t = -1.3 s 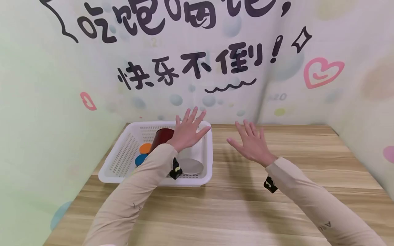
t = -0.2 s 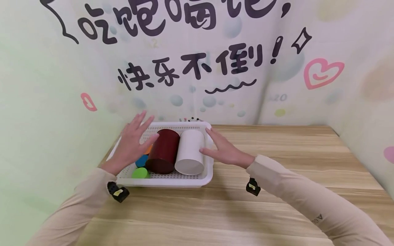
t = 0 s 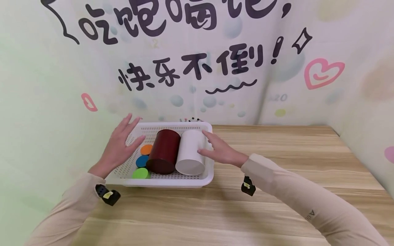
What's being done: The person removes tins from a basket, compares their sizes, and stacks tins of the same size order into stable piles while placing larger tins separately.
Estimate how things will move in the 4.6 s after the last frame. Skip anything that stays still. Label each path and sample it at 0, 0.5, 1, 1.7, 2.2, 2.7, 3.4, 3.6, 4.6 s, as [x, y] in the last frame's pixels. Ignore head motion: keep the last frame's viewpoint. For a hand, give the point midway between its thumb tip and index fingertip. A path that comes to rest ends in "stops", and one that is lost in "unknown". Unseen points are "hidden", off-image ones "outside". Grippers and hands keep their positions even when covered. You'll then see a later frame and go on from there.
large white tin: [191, 152] [191, 152] [191, 152] [191, 152] [191, 152] [191, 152] [181, 152] stops
left hand: [142, 128] [125, 136] [115, 147] [116, 150] stops
right hand: [200, 139] [197, 137] [195, 138] [193, 142] [190, 143] [187, 141] [183, 139] [184, 138] [187, 139]

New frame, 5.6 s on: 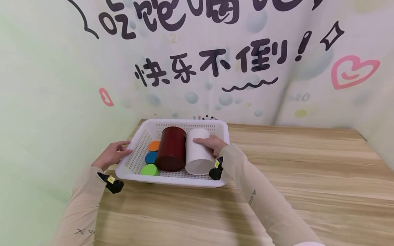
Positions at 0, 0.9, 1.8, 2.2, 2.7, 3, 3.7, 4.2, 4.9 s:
large white tin: [199, 151] [195, 143] [218, 131] [249, 123] [288, 135] [303, 139] [311, 140] [309, 142] [309, 145]
right hand: [199, 140] [197, 129] [224, 117] [260, 111] [298, 122] [310, 126] [317, 130] [315, 135] [316, 143]

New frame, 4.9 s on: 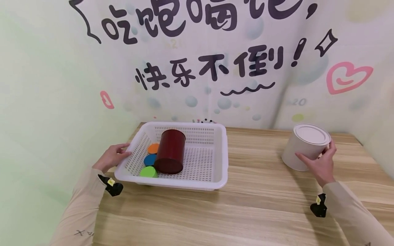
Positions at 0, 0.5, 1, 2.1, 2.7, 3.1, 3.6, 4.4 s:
large dark red tin: [171, 152] [171, 152] [171, 152] [171, 152] [171, 152] [171, 152] [172, 151] [179, 151]
right hand: [312, 146] [317, 141] [318, 135] [206, 116] [183, 121] [176, 138] [178, 139] [182, 138]

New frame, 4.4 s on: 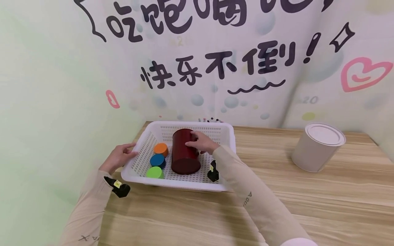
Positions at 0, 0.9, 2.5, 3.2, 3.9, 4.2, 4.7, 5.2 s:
large dark red tin: [185, 152] [193, 153] [198, 139] [242, 133] [305, 165] [324, 175] [338, 185] [341, 186]
right hand: [188, 138] [189, 144] [202, 128] [251, 126] [315, 160] [333, 174] [347, 186] [350, 188]

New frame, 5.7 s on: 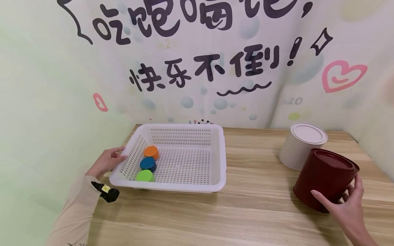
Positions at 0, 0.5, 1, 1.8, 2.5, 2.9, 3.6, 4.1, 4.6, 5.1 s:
large dark red tin: [325, 180] [324, 179] [322, 174] [321, 171] [314, 170] stops
right hand: [331, 182] [326, 183] [324, 179] [325, 178] [323, 159] [264, 144] [196, 129] [174, 133] [161, 144] [153, 151]

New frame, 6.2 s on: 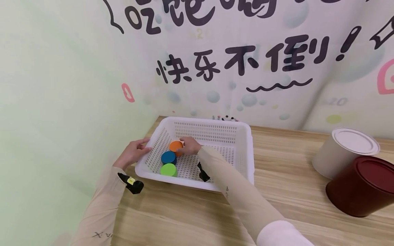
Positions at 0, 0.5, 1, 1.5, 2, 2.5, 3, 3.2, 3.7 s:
small orange tin: [176, 147] [177, 148] [181, 151] [182, 153] [183, 156] [183, 157] [186, 150] [191, 142] [219, 138]
right hand: [177, 146] [179, 146] [182, 150] [182, 150] [186, 154] [182, 156] [184, 149] [189, 143] [217, 138]

